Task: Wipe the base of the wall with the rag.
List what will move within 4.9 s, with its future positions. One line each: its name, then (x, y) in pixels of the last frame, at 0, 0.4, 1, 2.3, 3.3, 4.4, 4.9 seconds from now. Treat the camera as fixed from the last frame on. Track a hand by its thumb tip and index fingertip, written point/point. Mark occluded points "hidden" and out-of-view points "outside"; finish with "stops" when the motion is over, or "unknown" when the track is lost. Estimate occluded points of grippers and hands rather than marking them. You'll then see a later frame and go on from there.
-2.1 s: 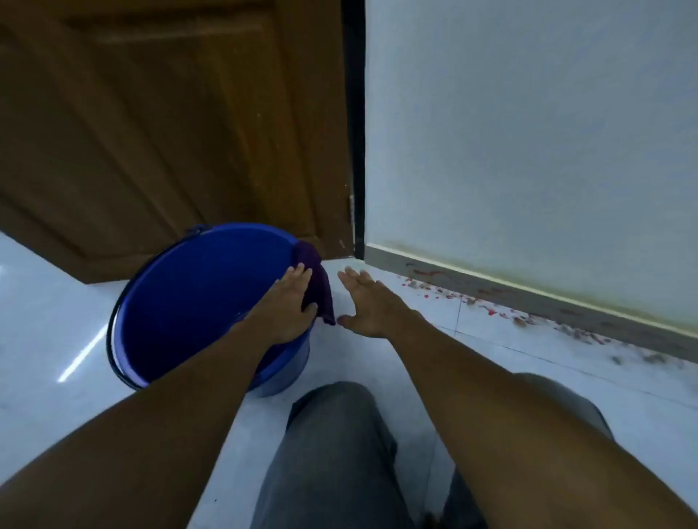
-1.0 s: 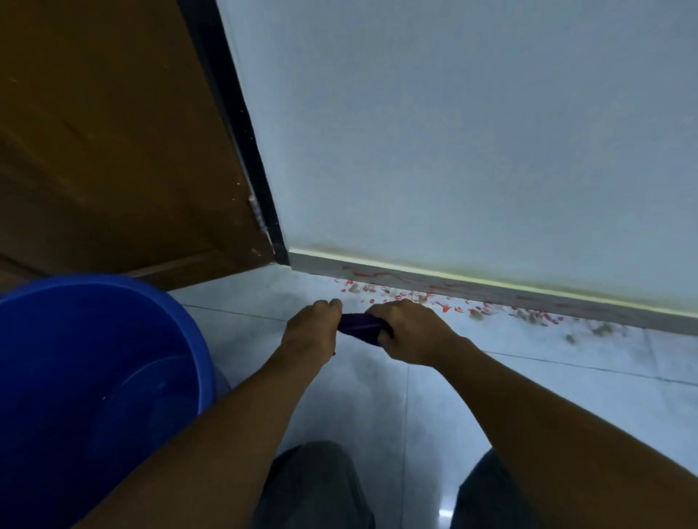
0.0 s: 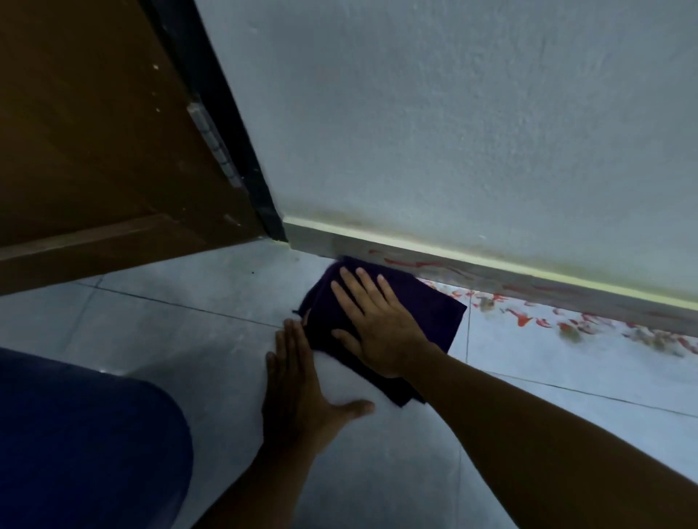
dark purple rag: (384, 322) (473, 353) (483, 353) (451, 347) (453, 341) (410, 334) (483, 349)
left hand: (377, 394)/(285, 318) (384, 394)/(296, 324) (344, 366)/(298, 330) (326, 363)/(298, 329) (294, 357)/(272, 322) (283, 357)/(256, 331) (285, 359)/(254, 329)
right hand: (339, 328)/(340, 284) (430, 339)/(440, 301) (443, 337)/(444, 301) (418, 330)/(426, 294) (417, 325)/(415, 291) (361, 319)/(362, 285) (456, 334)/(449, 302)

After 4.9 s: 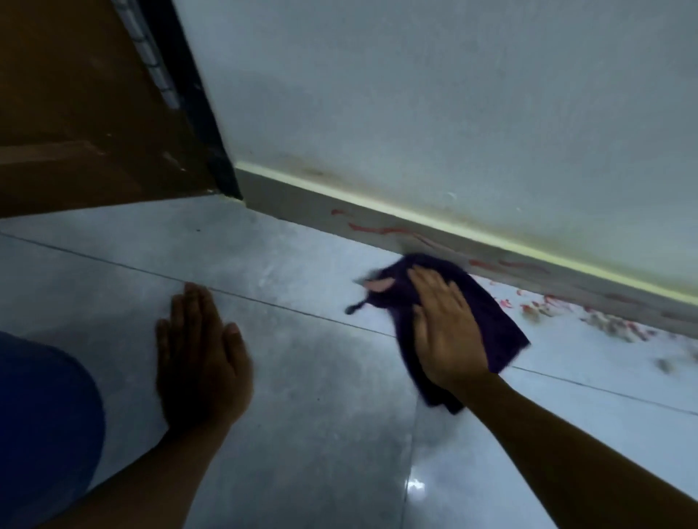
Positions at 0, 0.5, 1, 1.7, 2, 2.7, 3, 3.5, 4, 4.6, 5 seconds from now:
dark purple rag: (447, 325) (417, 310) (511, 350) (508, 349) (416, 305) (395, 305) (351, 279) (468, 341) (444, 319) (400, 316) (503, 350)
left hand: (230, 327)/(196, 293) (321, 311)/(308, 274) (341, 317)/(314, 273) (338, 315)/(314, 272) (339, 315)/(312, 271) (303, 320)/(259, 280) (301, 321)/(258, 281) (300, 318)/(260, 278) (295, 319)/(260, 278) (299, 320)/(263, 275) (295, 323)/(266, 280)
right hand: (420, 309)/(415, 276) (384, 296)/(383, 262) (478, 319)/(495, 290) (469, 314)/(483, 287) (381, 286)/(378, 254) (361, 290)/(362, 258) (308, 267)/(300, 238) (430, 305)/(452, 279) (410, 303)/(403, 271) (356, 302)/(361, 264) (474, 317)/(486, 290)

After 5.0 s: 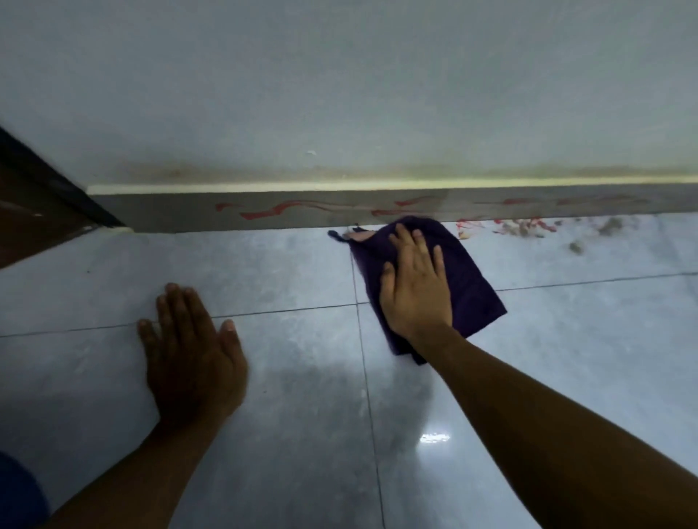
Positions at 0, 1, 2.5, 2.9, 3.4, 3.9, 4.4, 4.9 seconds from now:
dark purple rag: (428, 284) (521, 276) (477, 281) (522, 277) (517, 279) (546, 282) (570, 273) (544, 282)
left hand: (222, 328)/(178, 297) (373, 296)/(344, 251) (375, 294)/(344, 251) (374, 294)/(344, 249) (417, 287)/(399, 240) (473, 274)/(456, 239) (474, 273)/(457, 234) (470, 282)/(438, 242)
right hand: (392, 263)/(398, 235) (495, 249)/(503, 229) (439, 255)/(451, 227) (501, 252)/(503, 226) (498, 245)/(520, 220) (531, 258)/(530, 228) (543, 249)/(542, 219) (510, 259)/(511, 228)

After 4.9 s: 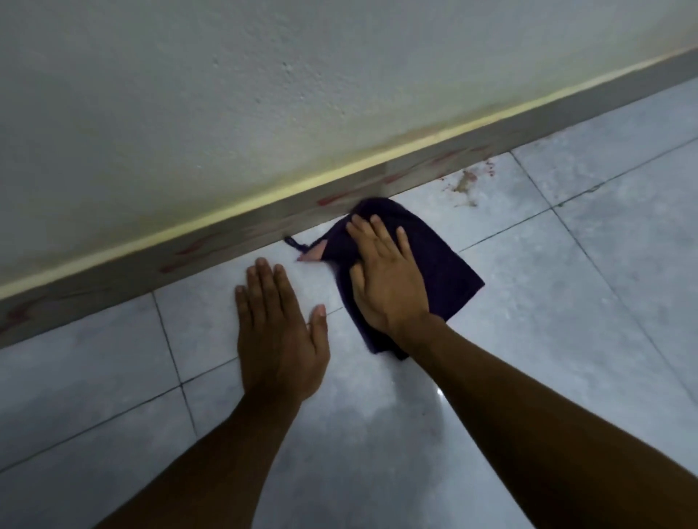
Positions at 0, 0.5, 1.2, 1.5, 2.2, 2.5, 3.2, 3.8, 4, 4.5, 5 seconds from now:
dark purple rag: (398, 275) (468, 234) (441, 249) (430, 269) (489, 233) (482, 232) (528, 206) (540, 204) (512, 218) (541, 211) (504, 219)
left hand: (315, 306)/(270, 269) (318, 302)/(277, 263) (294, 332)/(261, 283) (331, 318)/(297, 264) (406, 279)/(375, 236) stops
right hand: (352, 264)/(349, 225) (438, 209)/(446, 181) (412, 232)/(404, 200) (394, 262)/(384, 224) (466, 212)/(463, 178) (445, 224)/(442, 188) (492, 189)/(493, 168) (504, 180)/(506, 164) (471, 211)/(462, 195) (502, 186)/(515, 163) (462, 213)/(474, 176)

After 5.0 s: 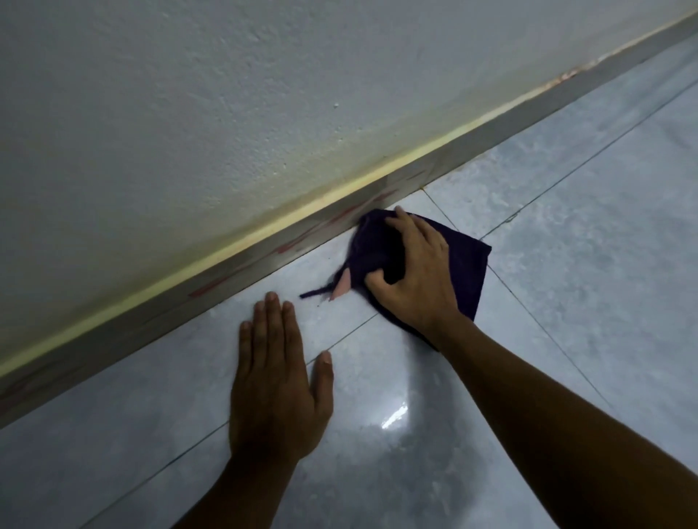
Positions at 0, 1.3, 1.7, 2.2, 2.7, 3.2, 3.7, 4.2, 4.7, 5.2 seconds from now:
dark purple rag: (419, 270) (446, 245) (414, 268) (328, 325) (396, 271) (430, 259) (359, 297) (438, 241) (475, 222) (421, 215)
left hand: (320, 355)/(280, 307) (320, 353)/(279, 308) (319, 363)/(281, 309) (212, 409)/(178, 355) (210, 408)/(174, 355) (209, 407)/(171, 354) (212, 410)/(176, 355) (305, 367)/(284, 319) stops
right hand: (374, 270)/(382, 225) (401, 230)/(416, 200) (365, 264)/(372, 222) (275, 333)/(276, 280) (343, 260)/(367, 228) (380, 252)/(396, 216) (313, 303)/(307, 259) (387, 220)/(420, 190) (470, 191)/(462, 186) (390, 207)/(408, 196)

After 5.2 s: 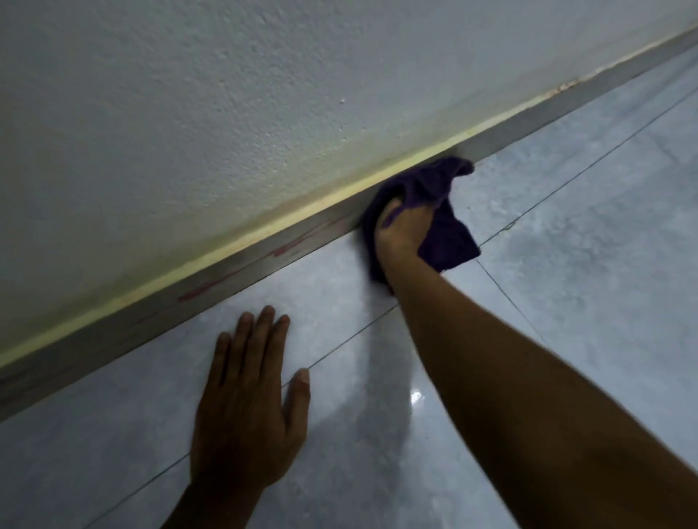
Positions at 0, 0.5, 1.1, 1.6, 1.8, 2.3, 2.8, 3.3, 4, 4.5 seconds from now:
dark purple rag: (420, 221) (383, 261) (405, 235) (365, 256) (346, 266) (358, 284) (348, 283) (330, 298) (369, 282) (278, 356)
left hand: (297, 375)/(276, 322) (299, 387)/(269, 330) (277, 401)/(256, 340) unknown
right hand: (389, 213)/(407, 202) (339, 251)/(381, 200) (368, 248)/(417, 184) unknown

